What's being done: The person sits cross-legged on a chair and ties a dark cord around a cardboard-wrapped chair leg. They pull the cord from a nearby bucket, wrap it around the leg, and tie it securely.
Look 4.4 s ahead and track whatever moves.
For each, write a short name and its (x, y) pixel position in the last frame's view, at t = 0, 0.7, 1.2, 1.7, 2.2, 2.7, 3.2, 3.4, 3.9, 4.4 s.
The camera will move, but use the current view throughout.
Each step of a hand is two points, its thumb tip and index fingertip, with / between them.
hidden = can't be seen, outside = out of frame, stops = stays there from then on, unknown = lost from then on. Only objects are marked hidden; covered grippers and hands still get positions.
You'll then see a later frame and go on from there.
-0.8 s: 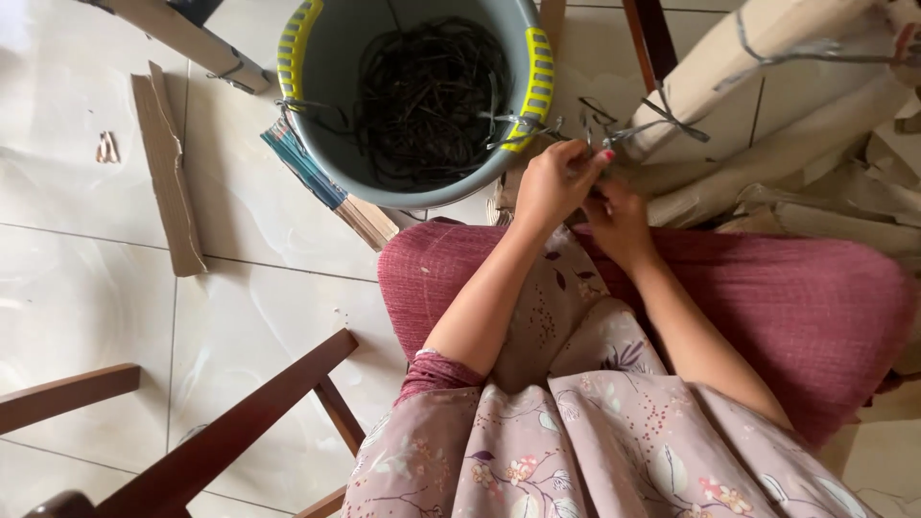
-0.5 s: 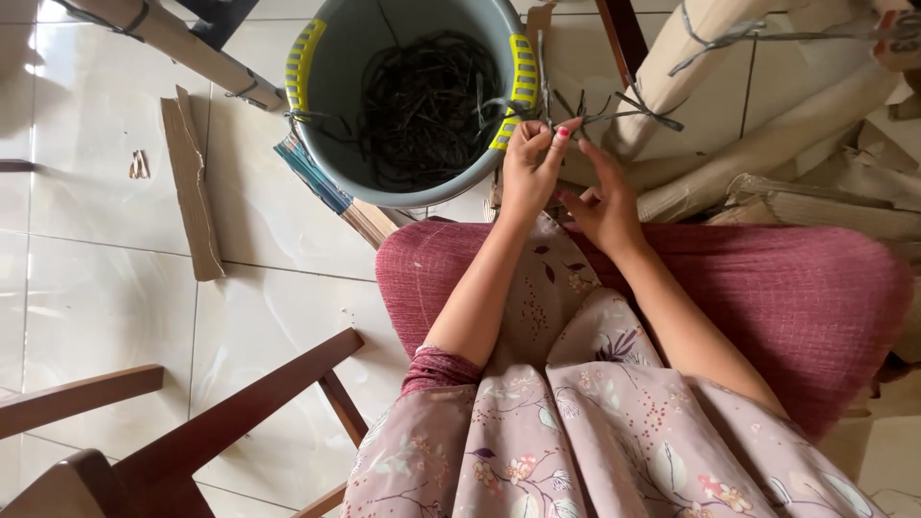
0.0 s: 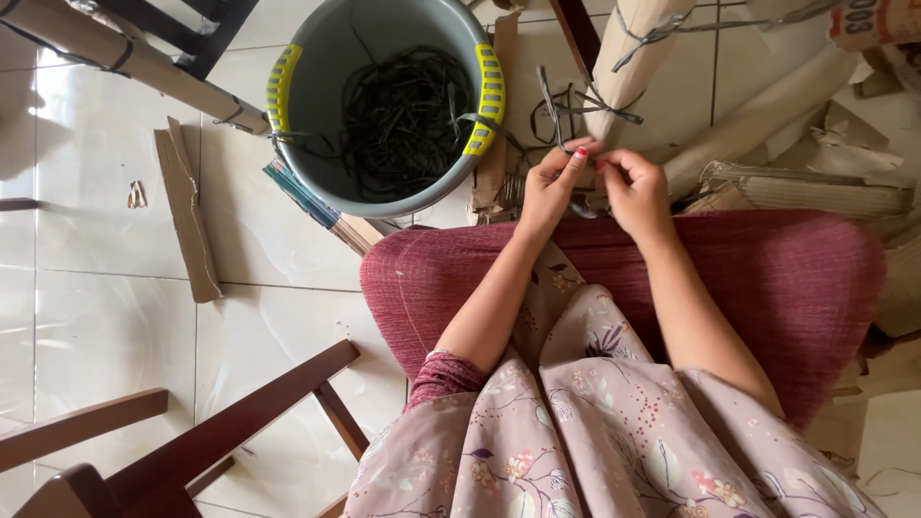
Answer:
dark cord piece: (587, 155) (754, 86) (700, 43) (658, 112) (636, 135) (628, 142) (593, 152) (590, 155) (598, 167) (603, 165)
left hand: (587, 149)/(599, 142) (699, 189)/(697, 178) (695, 204)/(707, 179) (567, 132)/(570, 127) (554, 111)/(548, 98) (552, 124)/(562, 116) (557, 169)/(565, 163) (556, 173)/(565, 171) (586, 176)/(595, 175) (589, 171)/(605, 166)
right hand: (598, 167)/(590, 163) (781, 90)/(770, 94) (717, 50)/(706, 52) (691, 126)/(681, 116) (661, 94)/(649, 90) (640, 116)/(637, 105) (618, 151)/(621, 138) (617, 156)/(620, 144) (605, 181)/(602, 182) (603, 193)/(597, 195)

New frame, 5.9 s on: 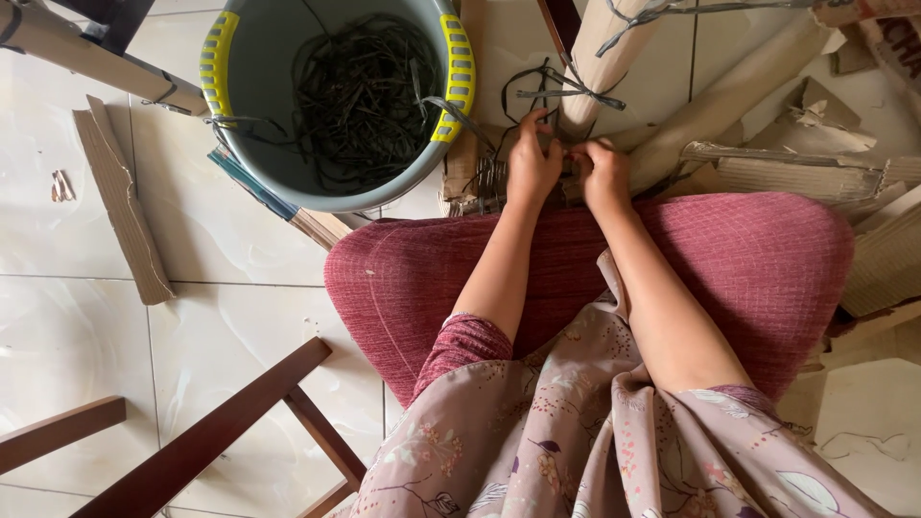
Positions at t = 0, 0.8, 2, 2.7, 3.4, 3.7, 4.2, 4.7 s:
dark cord piece: (567, 147) (575, 140) (588, 132) (578, 138) stops
left hand: (551, 141)/(541, 111) (537, 141)/(551, 142) (572, 137)/(566, 135) (578, 140)/(568, 136) (579, 136)/(571, 136) (576, 137)/(569, 135) stops
right hand: (574, 153)/(571, 149) (607, 139)/(605, 137) (606, 140)/(605, 136) (568, 160)/(583, 141) (572, 146)/(579, 138) (579, 140)/(575, 136) (582, 141)/(587, 132) (577, 142)/(584, 133)

